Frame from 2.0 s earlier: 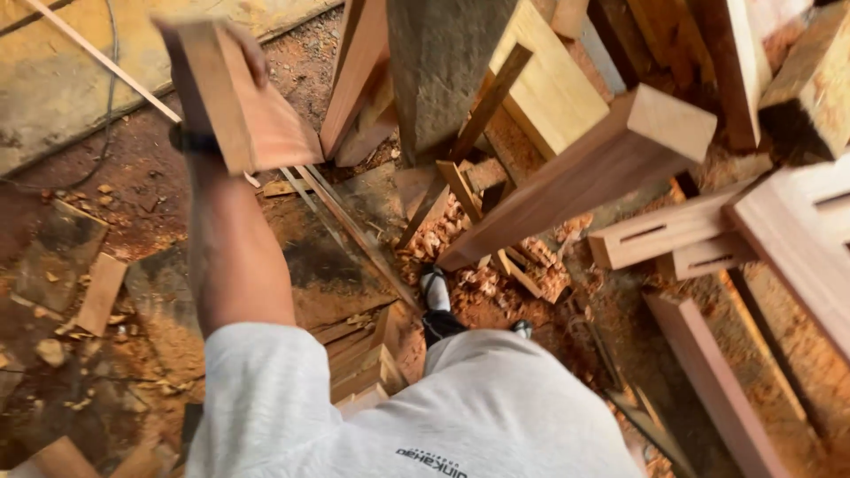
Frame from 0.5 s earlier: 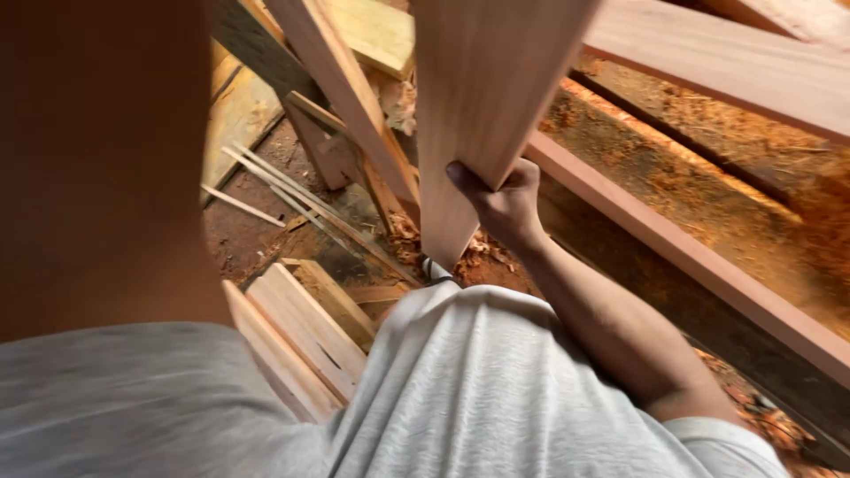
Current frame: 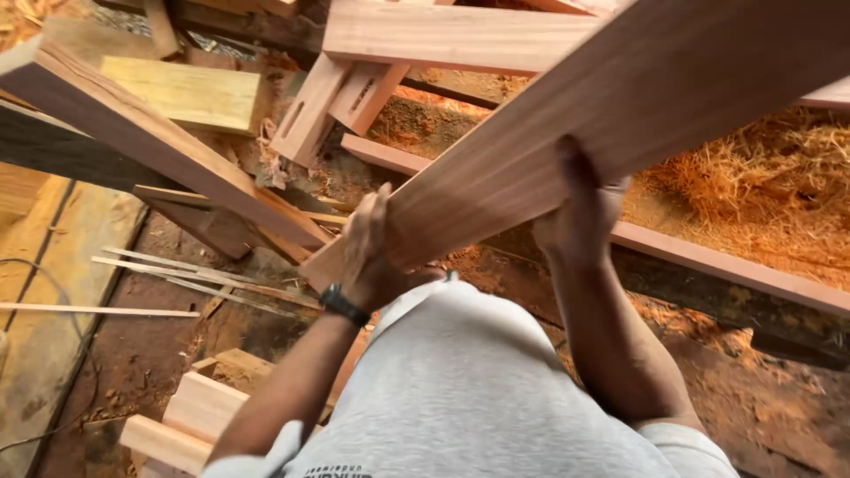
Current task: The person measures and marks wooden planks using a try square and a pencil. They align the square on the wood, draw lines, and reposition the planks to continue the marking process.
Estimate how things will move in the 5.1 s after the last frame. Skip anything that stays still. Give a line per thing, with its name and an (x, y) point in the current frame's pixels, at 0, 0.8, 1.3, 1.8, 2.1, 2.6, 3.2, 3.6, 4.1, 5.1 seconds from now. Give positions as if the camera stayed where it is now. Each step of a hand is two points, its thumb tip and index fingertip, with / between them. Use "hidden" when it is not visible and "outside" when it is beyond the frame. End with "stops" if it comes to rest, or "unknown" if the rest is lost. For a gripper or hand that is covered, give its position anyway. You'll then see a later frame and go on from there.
long reddish wooden plank: (558, 146) (596, 190) (646, 203) (647, 221) (638, 215) (640, 211) (638, 210) (638, 211) (638, 210) (656, 227)
long reddish wooden plank: (664, 250) hidden hidden hidden hidden hidden hidden hidden hidden (659, 215)
left hand: (446, 269)/(384, 188) (418, 163)/(443, 150) (477, 167)/(505, 150) (479, 187)/(482, 170) (492, 181)/(490, 166) (508, 176)/(501, 161) (513, 175)/(501, 163) (511, 176)/(501, 163) (514, 176)/(505, 162) (512, 170)/(493, 162)
right hand: (563, 148)/(592, 127) (810, 248)/(800, 251) (815, 233)/(791, 259) (798, 234)/(769, 260) (790, 233)/(767, 263) (786, 234)/(764, 259) (785, 235)/(763, 258) (785, 234)/(761, 260) (786, 235)/(761, 261) outside

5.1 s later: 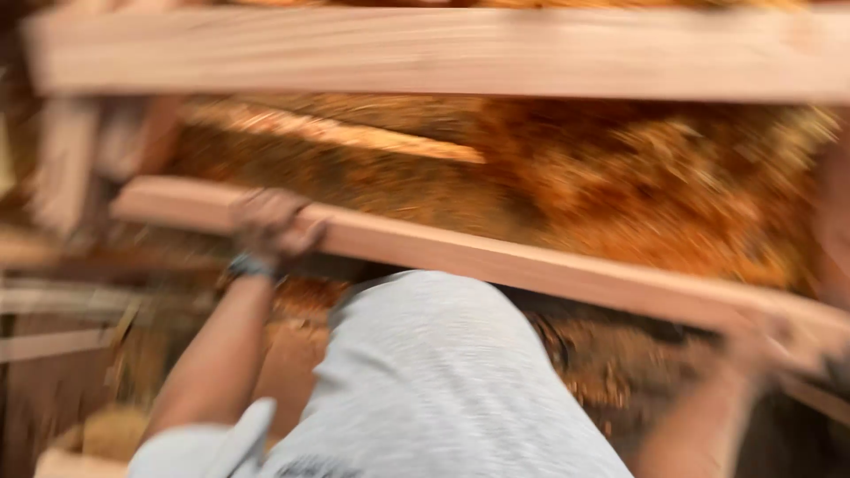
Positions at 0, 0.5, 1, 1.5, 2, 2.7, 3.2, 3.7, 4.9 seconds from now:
long reddish wooden plank: (491, 263) (443, 249) (457, 248) (439, 246) (486, 264) (607, 293) (629, 298) (749, 321) (729, 338)
long reddish wooden plank: (491, 252) (444, 236) (458, 236) (443, 235) (491, 251) (611, 279) (632, 284) (752, 309) (733, 325)
left hand: (329, 221)/(309, 210) (323, 200)/(304, 203) (321, 195)/(306, 199) (324, 205)/(307, 205) (492, 286)/(494, 246) (633, 309)/(648, 278) (642, 313)/(650, 280) (694, 323)/(699, 289) (699, 327)/(700, 292)

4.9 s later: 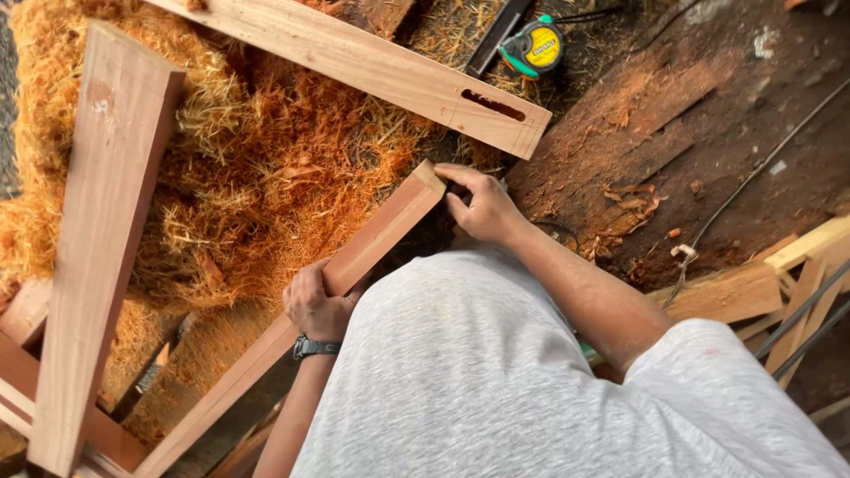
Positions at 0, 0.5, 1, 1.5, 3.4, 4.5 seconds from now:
long reddish wooden plank: (266, 358) (210, 384) (222, 378) (243, 365) (207, 420) (207, 387)
long reddish wooden plank: (256, 349) (197, 378) (209, 373) (231, 360) (190, 422) (189, 383)
white and black pencil: outside outside outside outside hidden (397, 89)
left hand: (367, 279)/(329, 264) (353, 282)/(326, 258) (352, 281)/(325, 258) (357, 271)/(323, 261) (398, 230)/(361, 217) (405, 238)/(375, 205)
right hand: (450, 193)/(434, 166) (437, 206)/(427, 180) (440, 204)/(427, 179) outside outside (383, 123)/(371, 107)

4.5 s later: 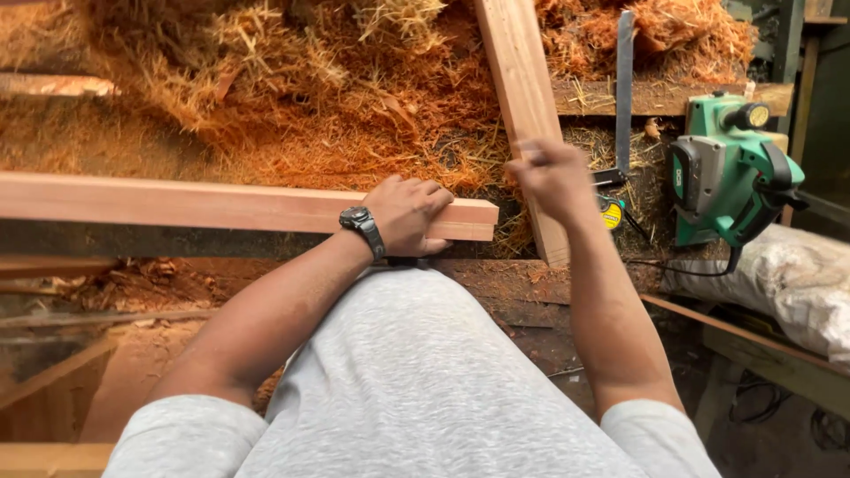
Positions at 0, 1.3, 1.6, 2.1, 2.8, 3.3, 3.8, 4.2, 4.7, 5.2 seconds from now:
long reddish wooden plank: (159, 210) (117, 157) (117, 157) (117, 157) (158, 172) (187, 166) (204, 164) (171, 174) (171, 166) (182, 176)
long reddish wooden plank: (159, 193) (111, 126) (111, 126) (111, 126) (164, 144) (200, 140) (220, 139) (186, 148) (184, 138) (196, 150)
wide reddish wooden board: hidden outside outside outside (208, 13) stops
white and black pencil: (529, 154) (512, 143) (508, 160) (509, 168) (537, 145) (500, 121) (463, 145) (458, 154) (453, 144) (462, 130)
left hand: (440, 249)/(441, 205) outside (272, 44)/outside (439, 71)/(390, 45) (489, 215)/(496, 205) (501, 210)/(490, 209) (471, 247)/(487, 208) (459, 251)/(473, 216) (472, 245)/(479, 219) (468, 246)/(475, 218)
right hand: (516, 168)/(517, 150) (497, 162)/(497, 159) (492, 175)/(493, 174) (488, 183)/(491, 171) (518, 163)/(522, 166) (493, 149)/(492, 147) (469, 160)/(462, 164) (472, 156)/(464, 166) (459, 166)/(456, 177) (464, 160)/(459, 169)

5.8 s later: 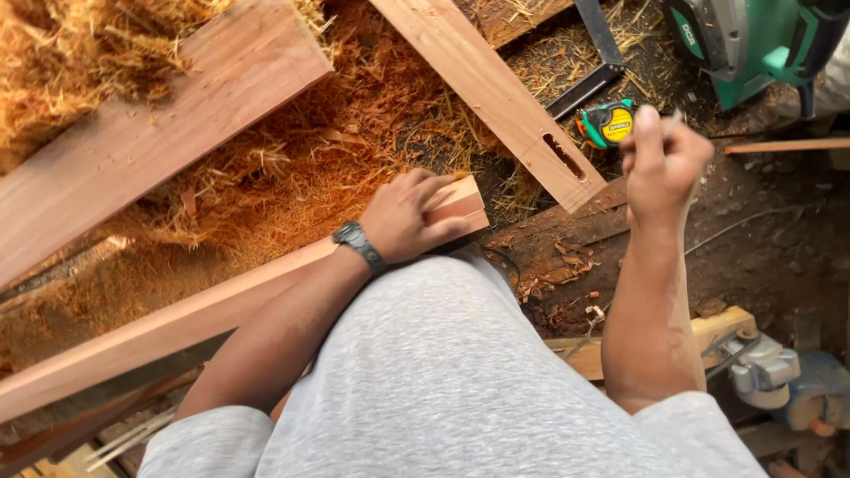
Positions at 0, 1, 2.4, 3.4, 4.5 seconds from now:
long reddish wooden plank: (166, 339) (212, 326) (215, 313) (197, 322) (193, 322)
long reddish wooden plank: (159, 321) (206, 312) (209, 299) (190, 308) (187, 308)
white and black pencil: (671, 125) (546, 187) (510, 210) (511, 202) (523, 215)
left hand: (465, 228)/(455, 180) (399, 260)/(366, 221) (386, 258)/(376, 222) (368, 267)/(367, 218) (377, 266)/(375, 220)
right hand: (639, 111)/(621, 149) (537, 193)/(534, 190) (495, 218)/(507, 193) (505, 203)/(501, 195) (507, 229)/(510, 213)

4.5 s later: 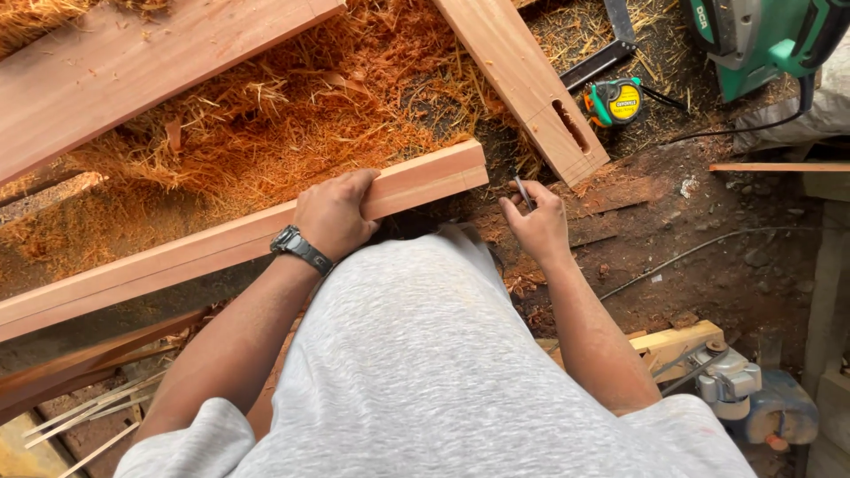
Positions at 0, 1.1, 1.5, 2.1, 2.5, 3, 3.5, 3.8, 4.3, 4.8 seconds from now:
long reddish wooden plank: (166, 272) (185, 266) (188, 264) (196, 262) (166, 269) (166, 269) (166, 269) (166, 269) (166, 269) (177, 260)
long reddish wooden plank: (161, 256) (180, 253) (183, 250) (192, 248) (159, 256) (159, 256) (159, 256) (159, 256) (159, 256) (171, 245)
white and black pencil: (523, 190) (531, 160) (546, 144) (646, 79) (651, 28) (606, 92) (530, 199) (454, 307) (520, 339) (627, 228)
metal try square with black handle: (620, 33) (620, 33) (620, 33) (620, 33) outside (516, 62) (382, 210) (226, 383) (342, 360) (636, 225)
left hand: (371, 224)/(374, 176) (379, 225)/(366, 184) (389, 227)/(367, 170) (388, 218)/(360, 176) (324, 278)/(267, 239) (248, 343)/(300, 313) (189, 285)/(124, 255) (269, 376)/(245, 300) (372, 273)/(358, 273) (442, 189)/(413, 159)
right hand: (505, 203)/(510, 187) (514, 158)/(511, 161) (536, 148)/(530, 142) (617, 75)/(611, 87) (592, 62)/(641, 57) unknown

